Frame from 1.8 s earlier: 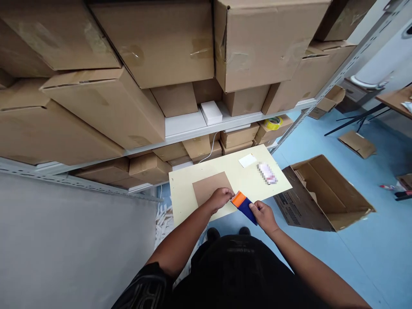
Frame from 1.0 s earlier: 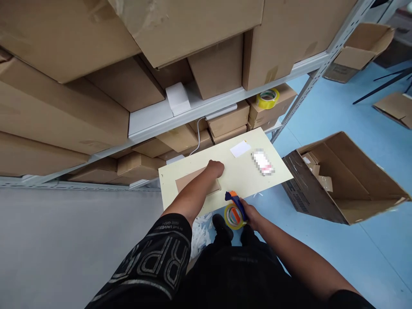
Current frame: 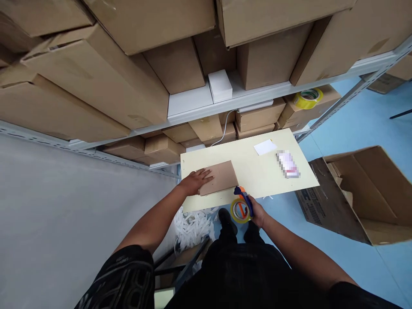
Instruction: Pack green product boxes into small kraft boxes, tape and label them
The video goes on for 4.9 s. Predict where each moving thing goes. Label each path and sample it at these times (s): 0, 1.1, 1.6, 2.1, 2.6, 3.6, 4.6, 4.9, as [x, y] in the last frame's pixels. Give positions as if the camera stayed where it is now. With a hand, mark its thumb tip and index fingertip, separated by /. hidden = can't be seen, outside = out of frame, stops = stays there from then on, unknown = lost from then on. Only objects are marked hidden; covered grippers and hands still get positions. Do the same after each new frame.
small kraft box: [216, 178] [223, 176] [224, 172] [220, 172] [221, 172] [222, 172] [225, 163] [221, 161]
orange and blue tape dispenser: [242, 206] [247, 183] [242, 207] [248, 176] [253, 198] [244, 172] [250, 178] [250, 166]
left hand: [198, 193]/[213, 178] [231, 195]/[220, 176] [236, 190]/[221, 174] [225, 187]/[219, 169] [225, 184]/[218, 168] [224, 193]/[220, 173] [229, 187]/[228, 172] [226, 174]/[221, 159]
right hand: [248, 195]/[241, 200] [251, 175]/[244, 181] [248, 200]/[239, 204] [250, 167]/[247, 173] [256, 189]/[250, 194] [248, 165]/[242, 171] [255, 172]/[248, 175] [252, 158]/[249, 164]

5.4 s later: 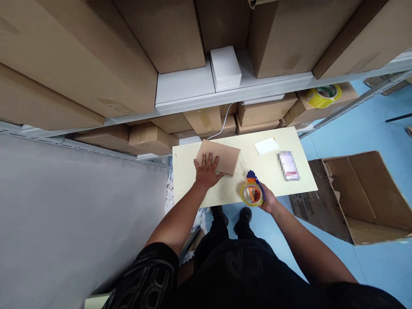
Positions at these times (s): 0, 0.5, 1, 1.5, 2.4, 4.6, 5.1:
small kraft box: [218, 158] [218, 162] [214, 168] [217, 168] [217, 167] [223, 168] [220, 164]
orange and blue tape dispenser: [253, 191] [236, 186] [238, 168] [249, 210] [239, 214] [260, 176] [260, 176]
left hand: [224, 172]/[218, 156] [227, 181]/[219, 165] [221, 190]/[218, 169] [226, 188]/[221, 169] [228, 189]/[222, 169] [196, 169]/[206, 170] [193, 170]/[200, 173]
right hand: [257, 182]/[250, 186] [243, 180]/[234, 179] [241, 158]/[237, 166] [254, 198]/[247, 204] [236, 201]/[243, 208] [250, 161]/[242, 167] [252, 158]/[246, 167]

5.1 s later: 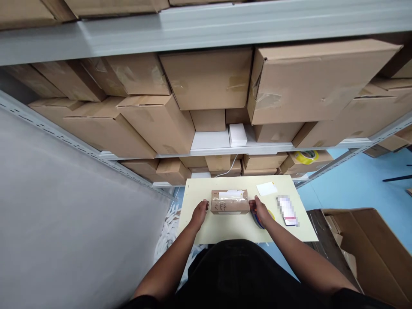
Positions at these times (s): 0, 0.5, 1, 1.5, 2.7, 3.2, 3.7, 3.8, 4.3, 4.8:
white shipping label: [267, 189] [267, 189] [267, 189] [267, 189] [271, 183] [279, 189] [293, 194] [298, 195] [274, 185] [241, 194]
left hand: [206, 199]/[210, 204] [217, 194]/[219, 194] [263, 190]/[263, 189] [266, 192]/[267, 189] [276, 179]/[278, 170] [272, 190]/[275, 183] [271, 191]/[274, 183] [273, 191]/[274, 183] [267, 168]/[272, 179] [232, 189]/[229, 190]

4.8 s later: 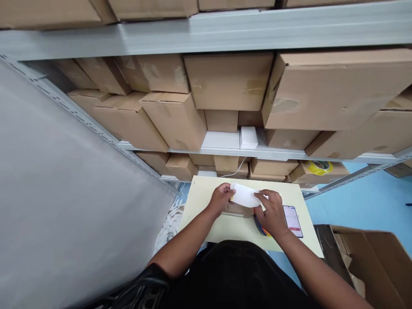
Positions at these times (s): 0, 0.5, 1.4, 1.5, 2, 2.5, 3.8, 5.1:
white shipping label: [245, 196] [228, 187] [224, 196] [224, 196] [228, 193] [227, 200] [228, 184] [236, 199]
left hand: [237, 190]/[234, 190] [211, 198]/[210, 198] [214, 191]/[217, 196] [216, 191]/[218, 195] [223, 197]/[225, 200] [222, 199]/[224, 201] [153, 226]/[152, 225] [221, 200]/[220, 199]
right hand: [260, 203]/[254, 194] [214, 206]/[212, 198] [217, 203]/[216, 190] [218, 204]/[217, 191] [224, 194]/[224, 197] [222, 195]/[221, 199] [227, 194]/[228, 196] [245, 206]/[244, 205]

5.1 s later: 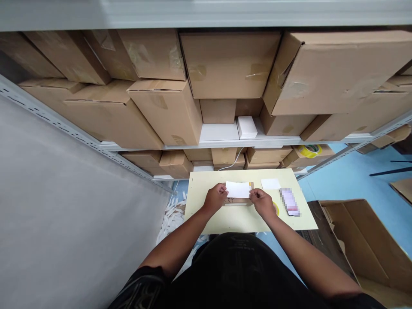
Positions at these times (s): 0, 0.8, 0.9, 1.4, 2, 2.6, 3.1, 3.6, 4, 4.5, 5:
small kraft box: [237, 197] [237, 197] [237, 197] [237, 197] [236, 193] [233, 189] [266, 188] [364, 206] outside outside outside
white shipping label: [238, 190] [238, 189] [238, 189] [238, 188] [238, 189] [235, 187] [276, 189] [389, 211] outside outside outside
left hand: [227, 192]/[226, 191] [228, 193]/[229, 194] [228, 193]/[229, 193] [229, 192]/[229, 187] [222, 196]/[218, 189] [220, 196]/[217, 186] [248, 185]/[245, 177] [329, 193]/[321, 184] [378, 192]/[367, 185] outside outside
right hand: [251, 195]/[250, 194] [250, 194]/[247, 193] [250, 194]/[246, 194] [249, 192]/[246, 187] [255, 194]/[255, 192] [254, 194]/[251, 192] [289, 200]/[284, 195] [378, 220]/[360, 212] outside/[407, 226] outside outside

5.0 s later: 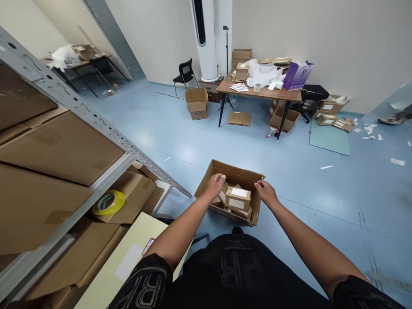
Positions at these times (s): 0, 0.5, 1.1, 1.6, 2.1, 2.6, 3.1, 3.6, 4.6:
left hand: [223, 176]/[224, 176] [204, 186]/[207, 188] [121, 308]/[131, 298] outside outside unknown
right hand: [255, 183]/[254, 184] [235, 177]/[234, 180] [176, 230]/[181, 229] outside outside outside unknown

